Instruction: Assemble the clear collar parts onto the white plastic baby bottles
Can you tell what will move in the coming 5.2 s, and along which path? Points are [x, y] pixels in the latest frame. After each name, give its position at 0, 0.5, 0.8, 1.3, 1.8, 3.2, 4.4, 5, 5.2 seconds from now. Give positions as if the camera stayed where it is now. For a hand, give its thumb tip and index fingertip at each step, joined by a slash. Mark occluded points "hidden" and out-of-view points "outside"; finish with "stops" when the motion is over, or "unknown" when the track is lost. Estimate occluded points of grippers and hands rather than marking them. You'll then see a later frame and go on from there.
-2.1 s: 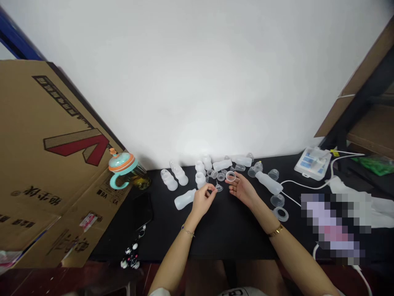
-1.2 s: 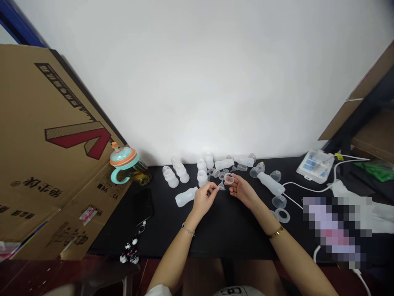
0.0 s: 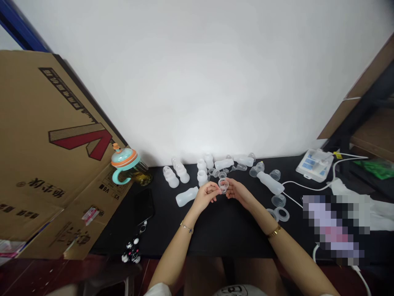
right hand: [226, 178]/[220, 184] [224, 180]/[220, 186] [223, 180]/[220, 187] [223, 180]/[220, 188] [222, 180]/[219, 189] [220, 182]/[217, 189] [220, 184]/[218, 187] [220, 186]/[218, 185] [219, 187]/[217, 186]

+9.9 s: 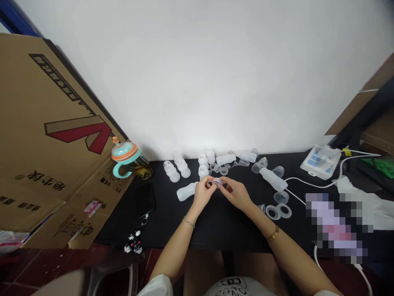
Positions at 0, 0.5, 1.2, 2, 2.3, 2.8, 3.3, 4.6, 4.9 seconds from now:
right hand: [219, 185]/[218, 182] [219, 185]/[218, 182] [221, 184]/[218, 178] [220, 185]/[217, 186] [220, 186]/[217, 187] [219, 186]/[218, 188] [220, 185]/[219, 189] stops

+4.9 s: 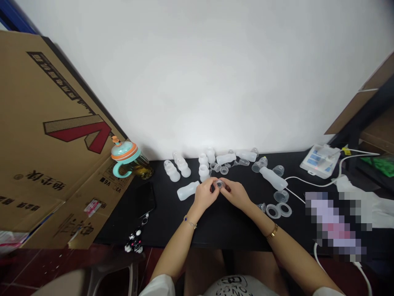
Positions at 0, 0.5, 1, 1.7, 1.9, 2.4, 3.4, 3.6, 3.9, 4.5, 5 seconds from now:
right hand: [220, 185]/[221, 189] [221, 185]/[220, 188] [221, 185]/[220, 188] [220, 185]/[220, 188] [220, 185]/[220, 187] [222, 185]/[220, 187] [223, 186]/[219, 184] [225, 186]/[219, 180] [224, 186]/[218, 180] [223, 187]/[219, 185] [222, 186]/[218, 185]

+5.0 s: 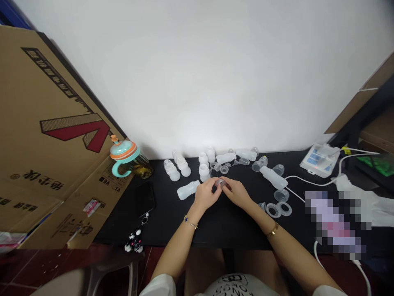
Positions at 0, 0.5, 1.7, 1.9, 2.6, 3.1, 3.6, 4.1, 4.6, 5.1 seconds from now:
right hand: [223, 185]/[219, 184] [221, 185]/[219, 185] [221, 184]/[224, 189] stops

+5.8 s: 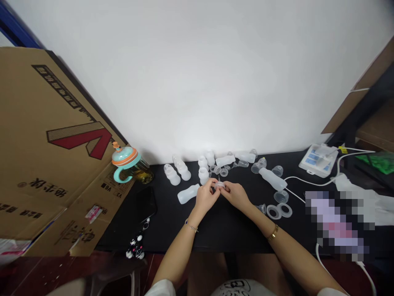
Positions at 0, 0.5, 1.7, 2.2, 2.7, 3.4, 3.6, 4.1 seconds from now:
right hand: [221, 188]/[226, 193] [221, 188]/[223, 191] [221, 184]/[219, 180] [222, 183]/[221, 176] [224, 185]/[219, 181] stops

